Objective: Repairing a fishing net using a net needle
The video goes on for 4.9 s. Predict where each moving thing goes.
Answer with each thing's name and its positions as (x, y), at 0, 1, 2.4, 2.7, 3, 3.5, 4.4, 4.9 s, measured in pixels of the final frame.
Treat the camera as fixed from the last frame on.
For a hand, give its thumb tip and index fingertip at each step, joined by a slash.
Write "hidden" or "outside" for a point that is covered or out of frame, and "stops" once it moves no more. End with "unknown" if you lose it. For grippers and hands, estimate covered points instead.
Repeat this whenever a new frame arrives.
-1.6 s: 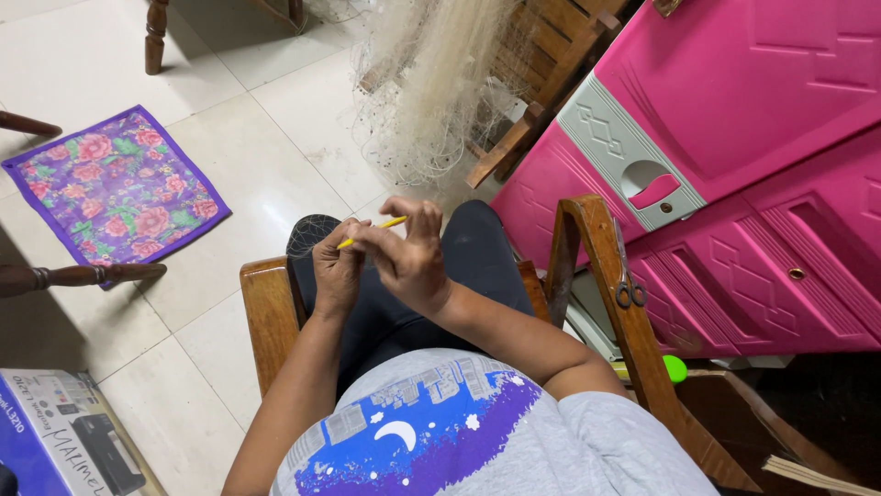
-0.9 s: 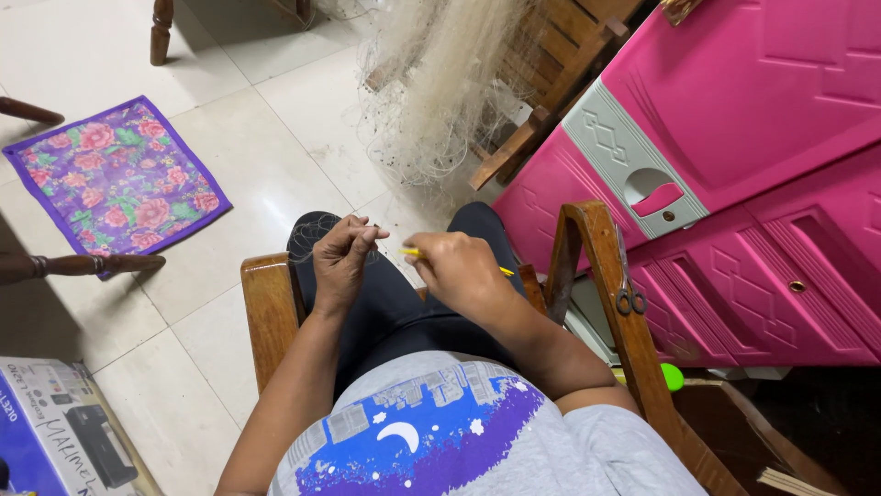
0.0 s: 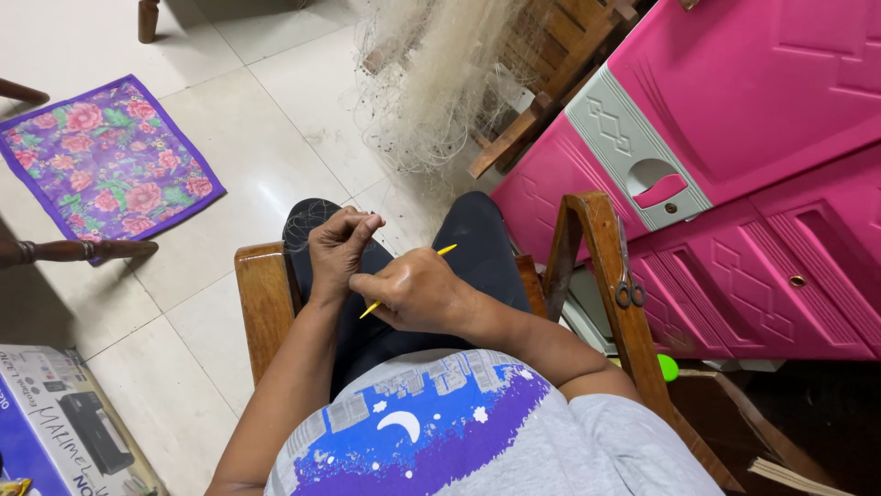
yellow net needle: (407, 282) (412, 260) (364, 235) (362, 231) (342, 289) (406, 247) (396, 187) (402, 172)
clear nylon fishing net section: (314, 223) (349, 233) (306, 229) (301, 225) (305, 225) (303, 224) (323, 228) (323, 227)
left hand: (379, 216)/(380, 219) (342, 214)/(338, 225) (354, 212)/(356, 220) (350, 211)/(353, 219) (360, 212)/(358, 219) (363, 217)/(361, 226) (359, 218)/(352, 212) (357, 214)/(355, 213)
right hand: (370, 301)/(366, 293) (395, 258)/(366, 224) (349, 229)/(342, 220) (346, 227)/(342, 219) (332, 296)/(318, 286) (384, 242)/(376, 227) (365, 193)/(352, 195) (361, 170)/(349, 166)

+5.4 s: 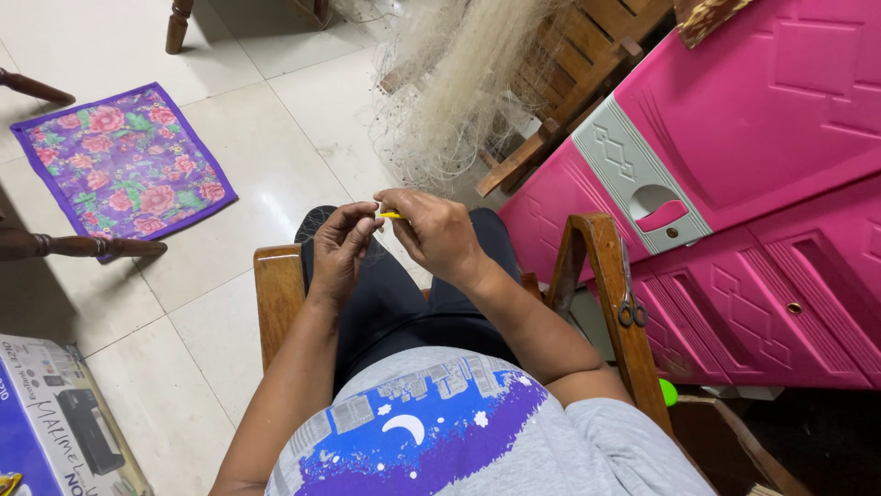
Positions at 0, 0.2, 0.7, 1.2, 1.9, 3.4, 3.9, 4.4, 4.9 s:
yellow net needle: (421, 218) (422, 223) (424, 222) (411, 218) (432, 206) (429, 186) (414, 194) (377, 138) (332, 132)
clear nylon fishing net section: (335, 227) (332, 229) (334, 228) (356, 243) (356, 240) (346, 232) (345, 233) (342, 223) (344, 221)
left hand: (368, 219)/(375, 206) (367, 219)/(374, 203) (365, 218)/(373, 203) (349, 206)/(372, 197) (333, 209)/(347, 221) (308, 206)/(313, 188) (289, 209)/(292, 178) stops
right hand: (392, 213)/(381, 209) (387, 216)/(376, 213) (393, 215)/(385, 212) (396, 214)/(389, 216) (418, 200)/(406, 208) (415, 184)/(404, 185) (398, 192)/(386, 195) (363, 132)/(311, 113) (329, 157)/(330, 173)

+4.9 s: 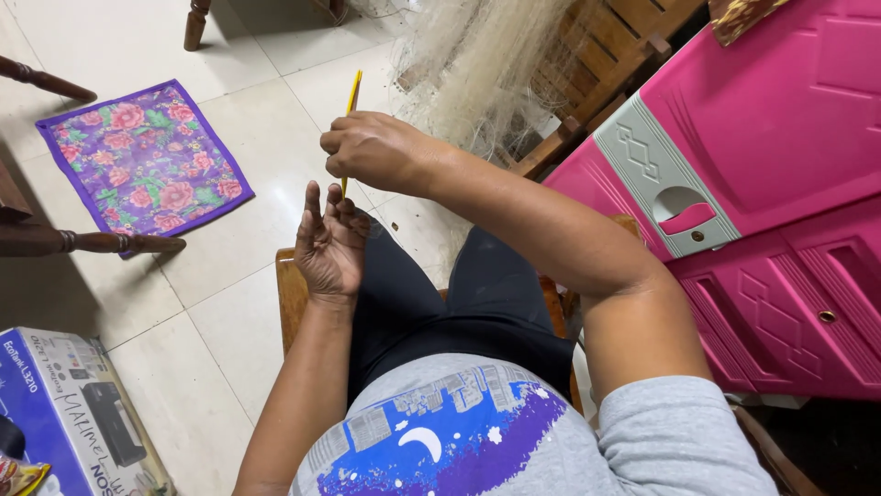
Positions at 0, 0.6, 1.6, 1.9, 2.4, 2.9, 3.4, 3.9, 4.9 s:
yellow net needle: (350, 134) (354, 192) (301, 78) (320, 71) (330, 63) (333, 70) (350, 121) (402, 204) (387, 207)
left hand: (307, 216)/(312, 184) (309, 215)/(314, 180) (312, 211)/(311, 190) (334, 211)/(312, 213) (344, 202)/(315, 212) (352, 201)/(319, 214) (352, 203)/(323, 214) (355, 202)/(325, 214) (364, 206)/(334, 212)
right hand: (346, 159)/(348, 176) (356, 217)/(338, 214) (282, 71)/(277, 52) (310, 45)/(299, 45) (315, 32)/(305, 26) (314, 35)/(309, 27) (344, 125)/(337, 113) (391, 204)/(383, 197) (376, 201)/(376, 204)

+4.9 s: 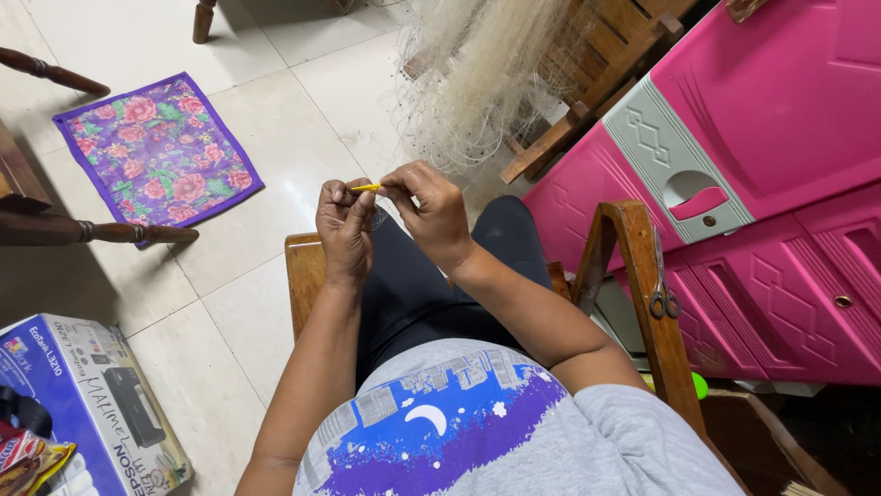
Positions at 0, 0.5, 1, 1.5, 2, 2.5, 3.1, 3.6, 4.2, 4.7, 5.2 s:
yellow net needle: (392, 189) (365, 207) (431, 228) (446, 234) (464, 214) (444, 222) (404, 272) (432, 244) (419, 240) (454, 219) (449, 194)
left hand: (370, 190)/(340, 196) (371, 201)/(339, 198) (364, 187)/(334, 197) (381, 195)/(348, 201) (368, 203)/(343, 199) (363, 192)/(343, 197) (329, 191)/(341, 199) (351, 198)/(337, 199) (374, 205)/(340, 200) (395, 205)/(359, 200) (397, 208)/(363, 200)
right hand: (381, 183)/(381, 186) (358, 214)/(353, 217) (420, 231)/(419, 210) (414, 236)/(407, 228) (431, 211)/(425, 208) (413, 219)/(405, 211) (373, 265)/(366, 263) (414, 241)/(405, 238) (397, 239)/(390, 233) (424, 218)/(419, 213) (406, 192)/(403, 186)

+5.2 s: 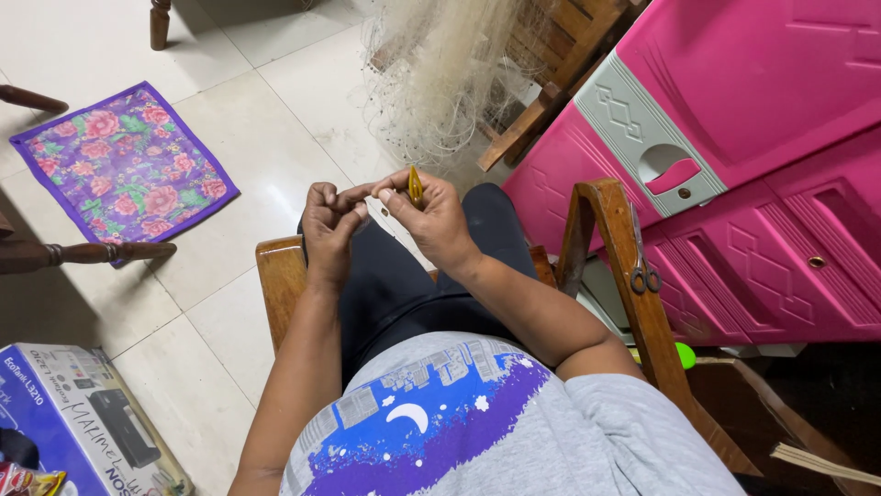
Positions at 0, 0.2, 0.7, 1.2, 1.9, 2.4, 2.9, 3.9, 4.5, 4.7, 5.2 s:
yellow net needle: (416, 189) (419, 216) (384, 213) (380, 211) (368, 197) (388, 191) (416, 189) (453, 189) (433, 198) (411, 215) (424, 195)
left hand: (367, 206)/(331, 201) (340, 201)/(309, 197) (353, 201)/(317, 199) (332, 191)/(325, 198) (359, 199)/(339, 195) (389, 220)/(342, 200) (383, 212)/(338, 202) (377, 214)/(335, 205) (357, 193)/(332, 209) (354, 194)/(331, 210) (349, 193)/(332, 210)
right hand: (372, 190)/(368, 184) (389, 220)/(386, 214) (388, 199)/(375, 194) (381, 203)/(377, 192) (352, 191)/(353, 185) (391, 190)/(385, 184) (414, 190)/(408, 181) (456, 189)/(457, 177) (433, 193)/(417, 200) (394, 209)/(387, 209) (382, 194)/(389, 197)

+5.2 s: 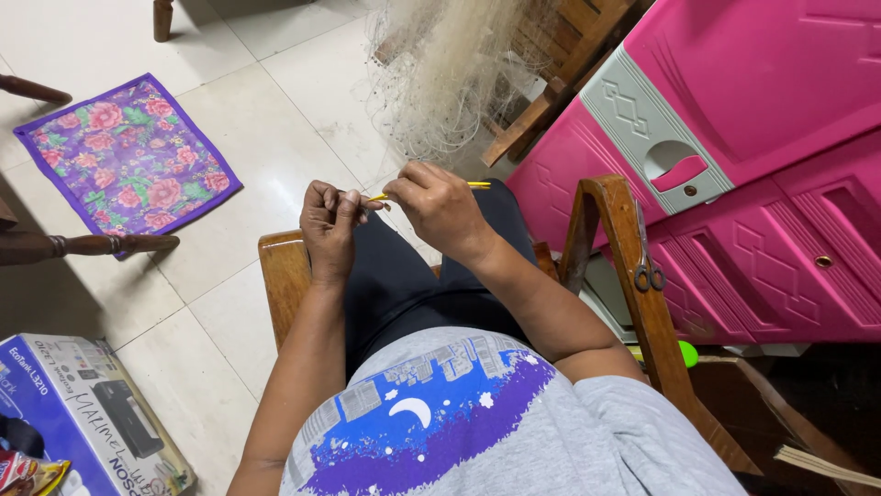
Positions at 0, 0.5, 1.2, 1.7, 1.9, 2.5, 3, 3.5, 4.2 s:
yellow net needle: (428, 192) (414, 195) (361, 231) (410, 234) (443, 249) (434, 253) (409, 135) (323, 74) (345, 95)
clear nylon fishing net section: (351, 212) (349, 212) (325, 213) (324, 213) (321, 214) (324, 210) (357, 216) (363, 218) (363, 220)
left hand: (353, 189)/(336, 206) (353, 187)/(336, 205) (366, 194)/(346, 210) (364, 193)/(345, 214) (370, 193)/(349, 213) (380, 194)/(343, 205) (351, 188)/(324, 200) stops
right hand: (386, 191)/(393, 193) (379, 192)/(379, 189) (345, 250)/(337, 249) (392, 228)/(382, 205) (402, 239)/(397, 222) (384, 256)/(392, 258) (410, 132)/(370, 120) (321, 134)/(339, 141) (329, 142)/(331, 150)

